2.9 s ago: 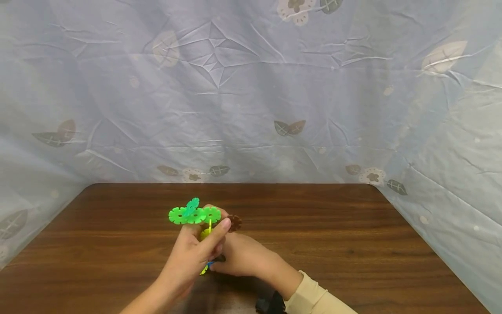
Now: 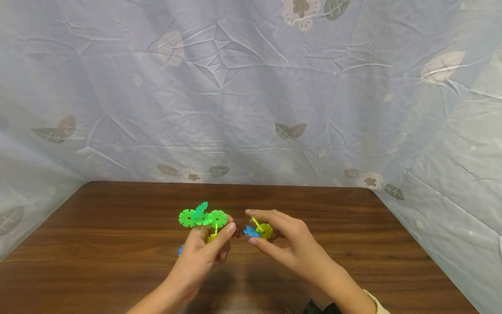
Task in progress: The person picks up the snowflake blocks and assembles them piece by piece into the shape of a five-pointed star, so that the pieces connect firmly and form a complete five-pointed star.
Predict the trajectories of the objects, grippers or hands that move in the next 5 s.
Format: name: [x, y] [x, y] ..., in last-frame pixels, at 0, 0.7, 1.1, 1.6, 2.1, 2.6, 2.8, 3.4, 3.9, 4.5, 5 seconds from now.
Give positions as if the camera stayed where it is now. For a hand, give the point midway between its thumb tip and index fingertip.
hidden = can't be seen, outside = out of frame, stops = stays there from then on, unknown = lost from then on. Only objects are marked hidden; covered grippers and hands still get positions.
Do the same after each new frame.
green, yellow and brown snowflake block assembly: [215, 222] [214, 221] [216, 223] [214, 221] [211, 220] [213, 201] [212, 201] [203, 208] [200, 207] [203, 205] [206, 203]
yellow and light blue snowflake block cluster: [259, 229] [257, 228] [256, 230] [255, 229] [252, 228] [251, 219] [246, 223] [237, 231] stops
left hand: [236, 227] [234, 227] [235, 230] [233, 226] [230, 224] [226, 218] [236, 225] [241, 223] stops
right hand: [248, 227] [247, 226] [245, 228] [248, 224] [259, 233] [258, 228] [253, 232] [244, 241] [260, 251] outside outside

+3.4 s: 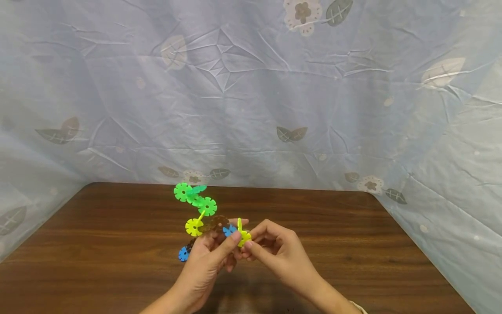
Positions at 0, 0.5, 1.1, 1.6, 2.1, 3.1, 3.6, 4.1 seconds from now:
green, yellow and brown snowflake block assembly: [205, 210] [201, 209] [205, 208] [207, 205] [208, 205] [214, 209] [217, 210] [219, 211]
yellow and light blue snowflake block cluster: [238, 234] [237, 231] [238, 233] [238, 233] [238, 234] [242, 240] stops
dark blue snowflake block: hidden hidden hidden hidden [269, 310] [253, 221] [249, 222] [247, 226]
left hand: [242, 226] [239, 222] [242, 226] [241, 225] [242, 226] [247, 235] [245, 242] [243, 244]
right hand: [245, 244] [262, 254] outside outside [266, 309] [256, 218] [252, 220] [249, 223]

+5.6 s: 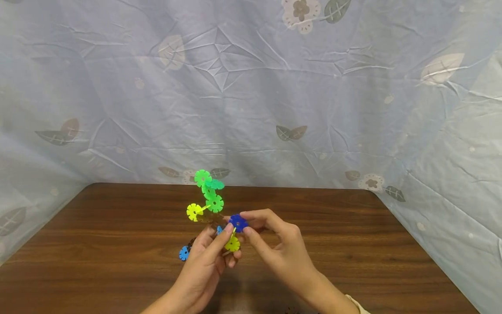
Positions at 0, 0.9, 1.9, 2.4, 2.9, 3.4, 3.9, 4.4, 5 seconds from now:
green, yellow and brown snowflake block assembly: [209, 205] [206, 201] [186, 187] [187, 188] [189, 189] [198, 195] [207, 199] [214, 202] [213, 202]
yellow and light blue snowflake block cluster: [231, 241] [221, 237] [203, 224] [204, 227] [205, 227] [212, 234] [217, 239] [222, 244] [220, 244]
dark blue snowflake block: [238, 223] [230, 220] [213, 204] [215, 206] [216, 207] [223, 213] [230, 220] [235, 225] [233, 225]
red, white and brown snowflake block cluster: hidden hidden hidden hidden [237, 211] [260, 211] [263, 221] [259, 225] [255, 225]
left hand: [232, 225] [225, 217] [206, 201] [207, 203] [210, 204] [216, 210] [224, 217] [231, 221] [229, 220]
right hand: [242, 223] [236, 221] [207, 231] [208, 230] [232, 202] [251, 209] [251, 221] [245, 222] [245, 223]

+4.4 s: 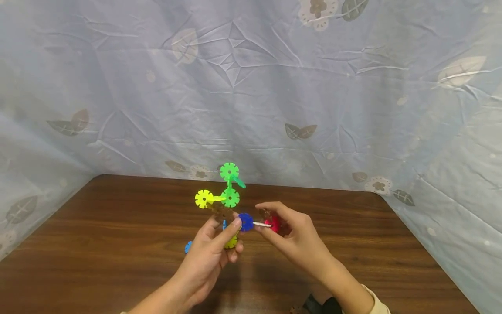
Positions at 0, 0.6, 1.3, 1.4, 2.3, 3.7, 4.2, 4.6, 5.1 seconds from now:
green, yellow and brown snowflake block assembly: [224, 198] [223, 198] [223, 200] [223, 200] [219, 195] [225, 186] [232, 188] stops
yellow and light blue snowflake block cluster: [231, 241] [229, 240] [228, 242] [228, 242] [224, 237] [201, 220] [200, 216] [200, 212] [200, 210]
dark blue snowflake block: [245, 222] [242, 222] [242, 224] [242, 224] [239, 218] [224, 216] stops
red, white and brown snowflake block cluster: [268, 223] [264, 223] [262, 223] [262, 223] [258, 220] [243, 225] stops
left hand: [240, 217] [239, 217] [238, 219] [238, 218] [234, 215] [248, 221] stops
right hand: [255, 219] [255, 220] [253, 223] [253, 223] [264, 220] [250, 230] [249, 231] [261, 240] [295, 313]

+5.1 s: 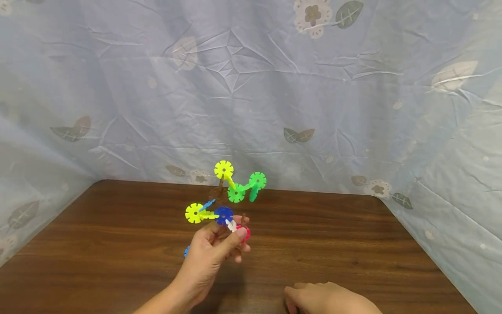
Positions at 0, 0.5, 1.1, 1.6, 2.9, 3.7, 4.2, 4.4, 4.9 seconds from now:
red, white and brown snowflake block cluster: [240, 229] [239, 229] [240, 228] [241, 230] [240, 230] [238, 229] [240, 229] [240, 232] [234, 241]
yellow snowflake block: hidden hidden hidden [297, 310] [253, 209] [248, 216] [247, 214] [246, 215] [239, 223]

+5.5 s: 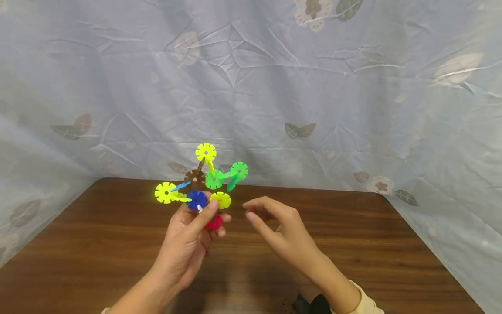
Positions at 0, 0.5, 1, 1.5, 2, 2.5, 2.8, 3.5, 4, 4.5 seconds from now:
green, yellow and brown snowflake block assembly: [213, 174] [219, 174] [217, 171] [217, 171] [220, 172] [225, 177] [228, 180] [231, 182] [231, 182] [226, 177]
yellow and light blue snowflake block cluster: [170, 192] [175, 191] [178, 184] [178, 183] [181, 184] [188, 188] [191, 191] [195, 192] [195, 191] [189, 188]
dark blue snowflake block: [197, 201] [203, 201] [201, 195] [201, 194] [203, 195] [209, 199] [211, 202] [215, 203] [214, 203] [210, 199]
red, white and brown snowflake block cluster: [213, 221] [218, 221] [214, 214] [213, 214] [215, 214] [219, 219] [220, 222] [224, 224] [224, 223] [220, 219]
yellow snowflake block: [221, 201] [227, 202] [223, 196] [223, 196] [225, 197] [230, 202] [232, 205] [235, 207] [235, 206] [231, 202]
brown and light blue snowflake block cluster: hidden hidden [214, 234] [229, 218] [247, 200] [259, 205] [259, 210] [257, 212] [252, 212] [249, 208]
left hand: [217, 199] [222, 200] [219, 195] [220, 195] [221, 195] [226, 201] [228, 204] [231, 205] [231, 204] [226, 200]
right hand: [243, 213] [208, 226] [206, 232] [213, 218] [237, 204] [249, 206] [249, 209] [249, 209] [245, 209] [244, 207]

